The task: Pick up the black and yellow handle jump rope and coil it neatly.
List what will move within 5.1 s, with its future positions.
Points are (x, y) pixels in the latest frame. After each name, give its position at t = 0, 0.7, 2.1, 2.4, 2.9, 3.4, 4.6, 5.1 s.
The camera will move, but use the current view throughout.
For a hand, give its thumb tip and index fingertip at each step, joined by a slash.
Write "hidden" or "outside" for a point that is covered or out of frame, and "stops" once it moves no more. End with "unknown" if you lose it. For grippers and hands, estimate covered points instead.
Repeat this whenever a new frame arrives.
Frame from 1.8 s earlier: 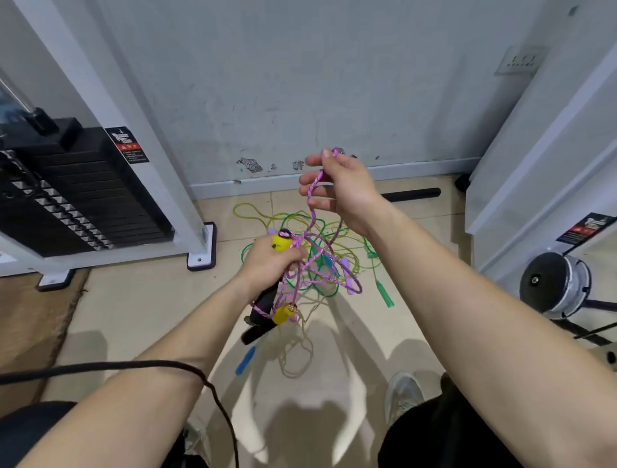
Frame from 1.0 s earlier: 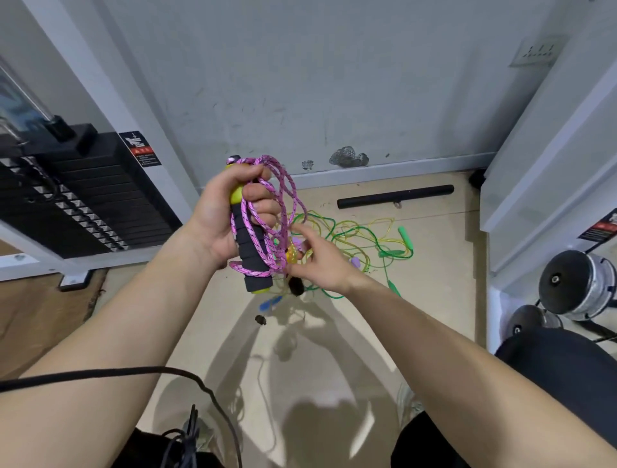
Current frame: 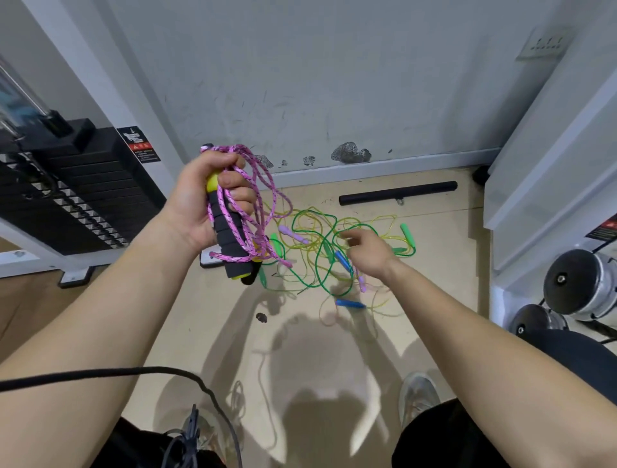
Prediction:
pink jump rope with black and yellow handles: (238, 220) (269, 254) (303, 266) (302, 265) (302, 281) (281, 295) (246, 317) (305, 317)
thin jump rope with blue handles: (352, 291) (356, 307) stops
left hand: (238, 160)/(233, 168) (236, 223)/(237, 223) (275, 221)/(277, 224) (274, 243)/(260, 214) (290, 251)/(284, 245) (301, 244)/(293, 249) (264, 330)/(269, 314) (294, 320)/(297, 274)
right hand: (354, 254)/(342, 233) (314, 274)/(334, 268) (333, 227)/(330, 234) (320, 230)/(322, 237) (301, 248)/(298, 244) (276, 286)/(288, 287) (326, 253)/(336, 259) (290, 261)/(299, 276)

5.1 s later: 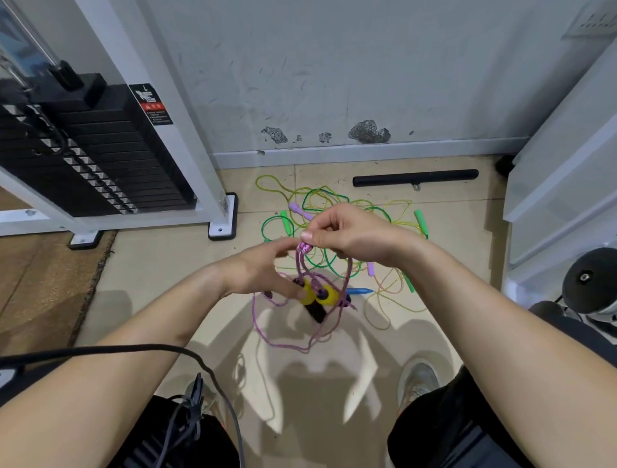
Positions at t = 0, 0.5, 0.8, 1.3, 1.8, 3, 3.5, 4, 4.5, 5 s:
pink jump rope with black and yellow handles: (316, 294) (309, 289) (321, 306) (316, 313) (317, 295) (307, 237) (282, 279) (279, 252) (292, 259) (295, 257)
left hand: (304, 297)/(309, 251) (321, 248)/(329, 269) (325, 264)/(330, 288) (319, 248)/(320, 272) (312, 237)/(317, 250) (276, 211)/(271, 210) (280, 224)/(288, 210) (240, 204)/(240, 193) (287, 219)/(277, 207) (279, 212)/(266, 202)
right hand: (306, 235)/(313, 251) (337, 222)/(333, 212) (349, 226)/(346, 219) (365, 214)/(355, 220) (323, 230)/(334, 251) (283, 276)/(278, 273) (323, 258)/(324, 272) (300, 251)/(300, 266) (301, 269)/(312, 253) (279, 281)/(303, 236)

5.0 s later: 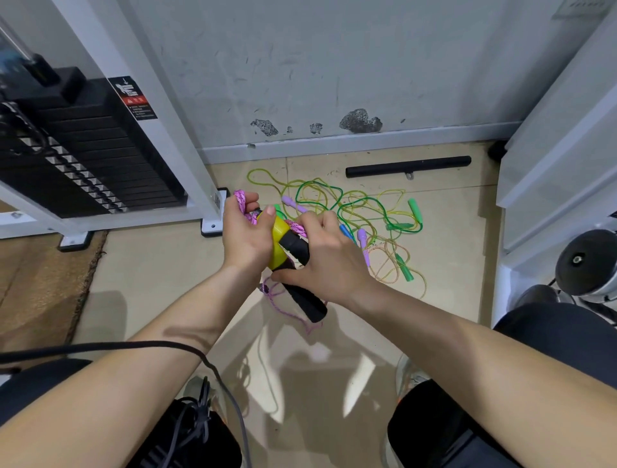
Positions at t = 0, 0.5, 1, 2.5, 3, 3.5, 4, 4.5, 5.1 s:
pink jump rope with black and yellow handles: (287, 251) (292, 252) (293, 248) (276, 196) (303, 238) (296, 247) (297, 205) (302, 263) (294, 201)
left hand: (270, 205)/(256, 195) (289, 213)/(277, 208) (287, 233)/(286, 214) (248, 198)/(241, 191) (275, 217)/(288, 210) (280, 221)/(281, 206) (263, 195)/(264, 194) (288, 233)/(290, 223) (258, 198)/(258, 194)
right hand: (272, 276)/(295, 229) (284, 267)/(303, 223) (289, 262)/(311, 228) (280, 252)/(272, 270) (328, 240)/(325, 239) (315, 231)/(308, 235) (297, 233)/(294, 264) (324, 237)/(332, 237) (302, 225)/(293, 247)

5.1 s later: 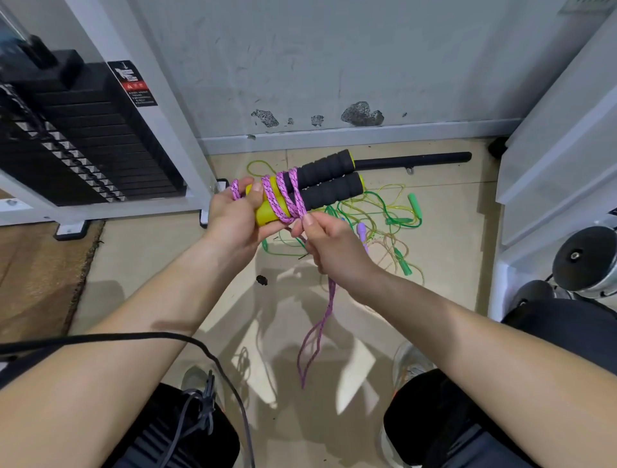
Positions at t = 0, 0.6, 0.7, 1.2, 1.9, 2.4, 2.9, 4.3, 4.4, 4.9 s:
pink jump rope with black and yellow handles: (297, 191) (299, 249) (295, 247) (287, 184) (283, 193) (287, 199) (292, 206) (292, 216) (292, 214) (283, 216)
left hand: (261, 187)/(260, 183) (283, 211)/(287, 201) (284, 215)/(288, 201) (246, 172)/(243, 165) (242, 168)/(239, 160) (254, 179)/(245, 169) (294, 200)/(254, 183) (312, 218)/(256, 224) (313, 214)/(255, 219) (307, 216)/(246, 221)
right hand: (305, 215)/(296, 238) (315, 232)/(331, 248) (316, 228)/(336, 249) (311, 216)/(308, 240) (343, 202)/(356, 219) (335, 203)/(342, 215) (339, 206)/(352, 207) (336, 210)/(336, 211) (336, 206)/(337, 204) (330, 216)/(320, 219)

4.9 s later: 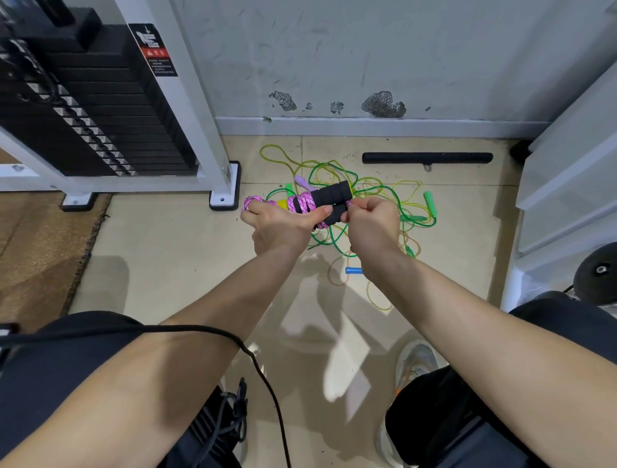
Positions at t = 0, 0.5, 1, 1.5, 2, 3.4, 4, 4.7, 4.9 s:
pink jump rope with black and yellow handles: (305, 205) (300, 203) (311, 208) (313, 211) (335, 239) (344, 258) (344, 257) (332, 242) (326, 244)
left hand: (330, 206)/(264, 207) (322, 205)/(262, 209) (328, 219)/(270, 206) (328, 227)/(275, 190) (346, 255)/(316, 198) (323, 228)/(317, 243) (334, 213)/(337, 219) (311, 191)/(318, 198) (306, 186)/(313, 194)
right hand: (355, 208)/(344, 211) (341, 220)/(328, 219) (347, 216)/(339, 216) (339, 223)/(332, 227) (330, 226)/(334, 243) (331, 220)/(350, 236) (344, 201)/(359, 236) (329, 203)/(332, 206) (318, 209)/(317, 206)

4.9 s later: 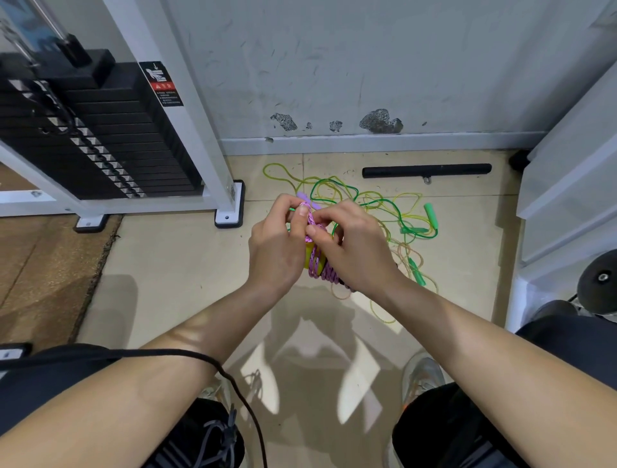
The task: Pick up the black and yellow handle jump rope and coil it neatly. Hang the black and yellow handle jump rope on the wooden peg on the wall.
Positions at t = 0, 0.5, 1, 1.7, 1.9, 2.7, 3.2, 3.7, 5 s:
pink jump rope with black and yellow handles: (322, 259) (342, 265) (342, 265) (343, 248) (338, 206) outside hidden hidden hidden
left hand: (301, 204)/(308, 212) (337, 237)/(332, 229) (332, 224)/(336, 228) (347, 227)/(347, 227) (324, 156)/(326, 156) outside unknown
right hand: (313, 226)/(312, 223) (337, 221)/(345, 223) (330, 217)/(339, 217) (330, 202)/(334, 200) (328, 161)/(336, 155) outside unknown

